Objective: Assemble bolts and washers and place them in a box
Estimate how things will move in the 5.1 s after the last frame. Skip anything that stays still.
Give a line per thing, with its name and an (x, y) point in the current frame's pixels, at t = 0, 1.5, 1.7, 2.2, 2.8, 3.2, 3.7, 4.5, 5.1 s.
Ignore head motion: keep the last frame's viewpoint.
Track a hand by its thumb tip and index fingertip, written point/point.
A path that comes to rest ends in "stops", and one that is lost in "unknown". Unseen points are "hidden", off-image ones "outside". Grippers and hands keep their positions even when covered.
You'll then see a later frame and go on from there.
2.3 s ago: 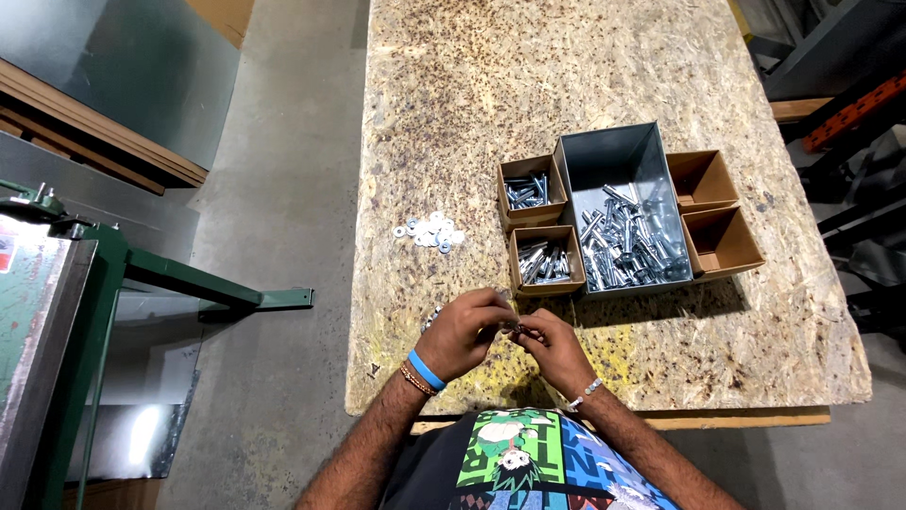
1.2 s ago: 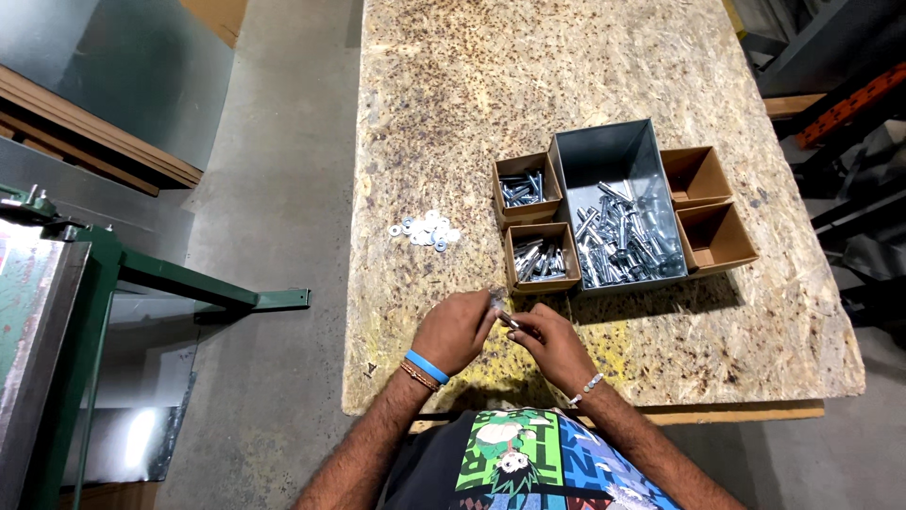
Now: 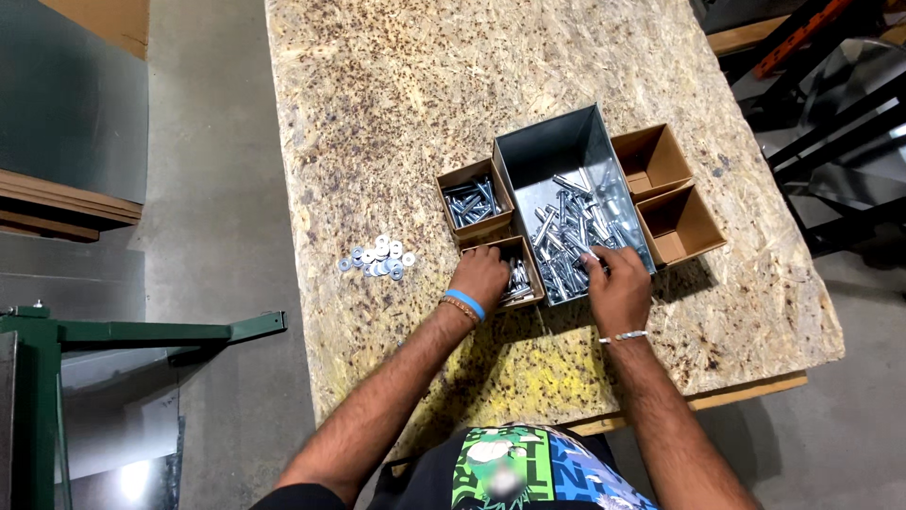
steel anchor sleeve: hidden (518, 277) (526, 278) (532, 286) (467, 360) (457, 385) (455, 394) (493, 360) (483, 361)
threaded steel bolt: hidden hidden hidden hidden (449, 349) (396, 345) (445, 370) hidden hidden
left hand: (496, 279)/(500, 274) (506, 292)/(500, 281) (470, 229)/(474, 215) (466, 201)/(467, 202) (467, 365)/(465, 344) (402, 353)/(369, 323) (440, 368)/(439, 346) (403, 275)/(396, 273) (470, 369)/(468, 360)
right hand: (583, 259)/(590, 253) (522, 275)/(519, 263) (534, 268)/(527, 260) (534, 284)/(530, 266) (460, 363)/(456, 341) (453, 389)/(448, 368) (446, 388)/(442, 339) (493, 352)/(489, 345) (483, 348)/(482, 345)

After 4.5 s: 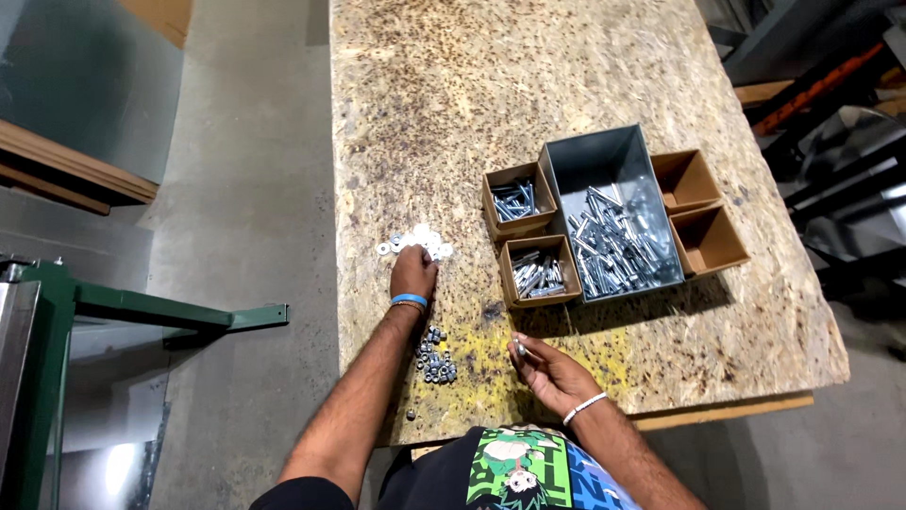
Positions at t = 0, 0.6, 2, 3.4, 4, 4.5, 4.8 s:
steel anchor sleeve: (521, 350) (508, 353) (512, 343) (513, 335) stops
left hand: (435, 265)/(428, 262) (511, 347)/(510, 338) (513, 345)/(499, 332) (521, 335)/(505, 344) (518, 341)/(516, 340) (528, 329)/(511, 336) (530, 325)/(511, 340)
right hand: (523, 342)/(517, 336) (510, 340)/(508, 338) (516, 333)/(512, 331) (517, 328)/(514, 323) (519, 326)/(516, 321) (519, 321)/(517, 313) (517, 324)/(516, 312)

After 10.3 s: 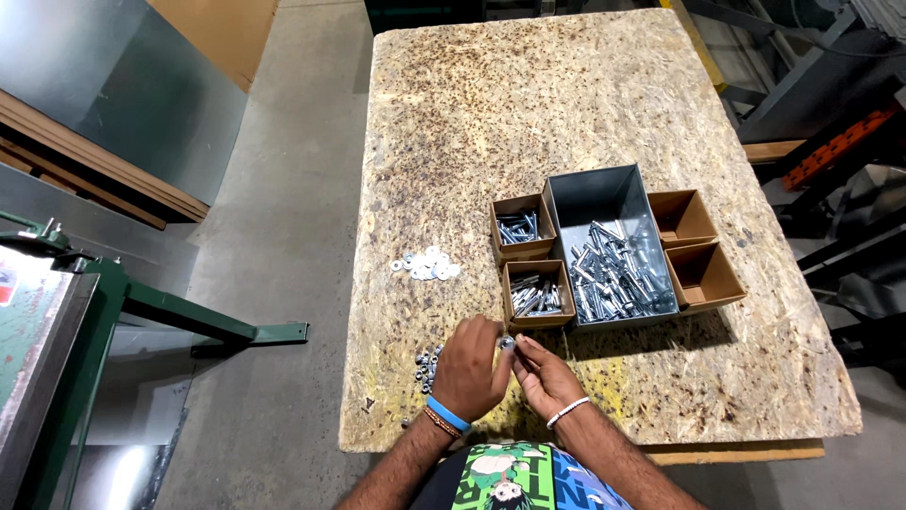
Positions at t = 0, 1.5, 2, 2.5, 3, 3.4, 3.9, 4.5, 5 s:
steel anchor sleeve: hidden hidden hidden (515, 290) (543, 303) (564, 302) (577, 312) (522, 348) (505, 359)
threaded steel bolt: hidden hidden hidden hidden hidden hidden hidden (491, 293) (483, 313)
left hand: (509, 347)/(501, 338) (526, 299)/(530, 298) (525, 316)/(528, 306) (509, 297)/(502, 286) (523, 298)/(517, 296) (522, 227)/(529, 232) (523, 219)/(520, 219) (496, 304)/(480, 264) (494, 328)/(476, 284)
right hand: (520, 343)/(521, 335) (604, 320)/(601, 314) (603, 306)/(605, 298) (564, 313)/(573, 299) (542, 307)/(541, 298) (569, 298)/(562, 287) (579, 310)/(569, 293) (520, 341)/(508, 332) (503, 351)/(492, 341)

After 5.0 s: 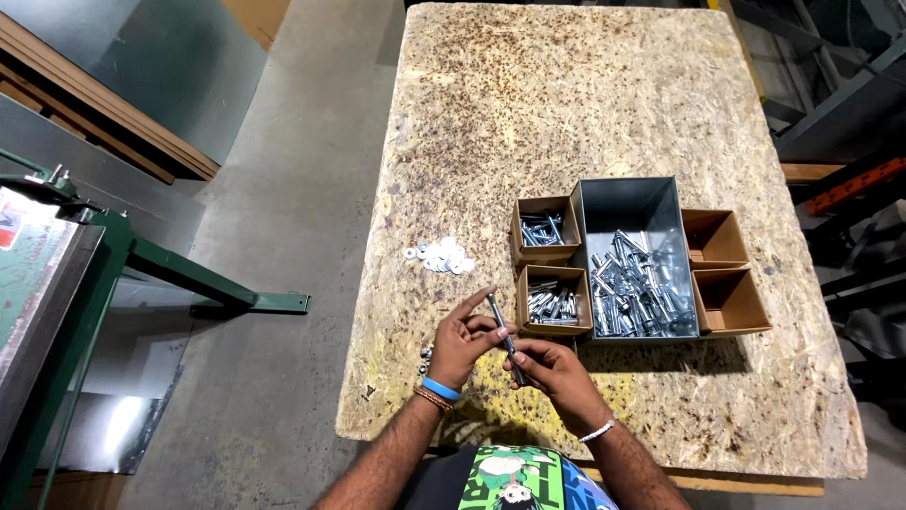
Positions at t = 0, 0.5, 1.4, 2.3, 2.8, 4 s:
steel anchor sleeve: (515, 366) (523, 358) (519, 374) (516, 390) (512, 389) hidden
threaded steel bolt: (498, 316) (520, 344) hidden hidden hidden hidden
left hand: (508, 333)/(494, 285) (469, 292)/(465, 283) (523, 357)/(518, 352) (422, 349)/(422, 344) (514, 393)/(506, 379) (512, 384)/(516, 380)
right hand: (514, 358)/(503, 345) (527, 355)/(520, 335) (526, 362)/(519, 363) (520, 382)/(514, 380) (513, 378)/(508, 377) (513, 375)/(509, 373)

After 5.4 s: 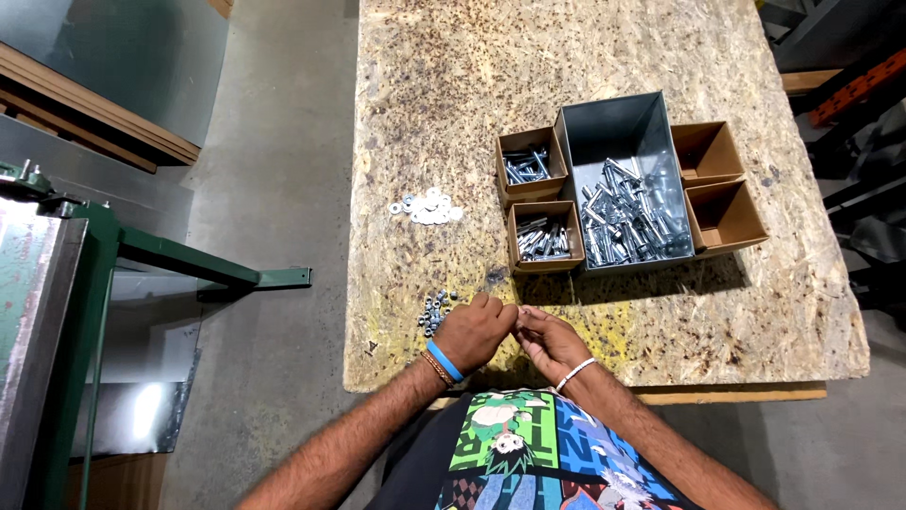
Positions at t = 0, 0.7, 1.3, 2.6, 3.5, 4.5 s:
left hand: (509, 320)/(502, 318) (516, 314)/(502, 320) (512, 310)/(516, 307) (517, 305)/(502, 318) (532, 288)/(522, 287) (549, 236)/(558, 227)
right hand: (517, 315)/(517, 305) (514, 316)/(515, 305) (520, 303)/(517, 296) (522, 293)/(540, 282) (536, 278)/(545, 291) (611, 258)/(614, 254)

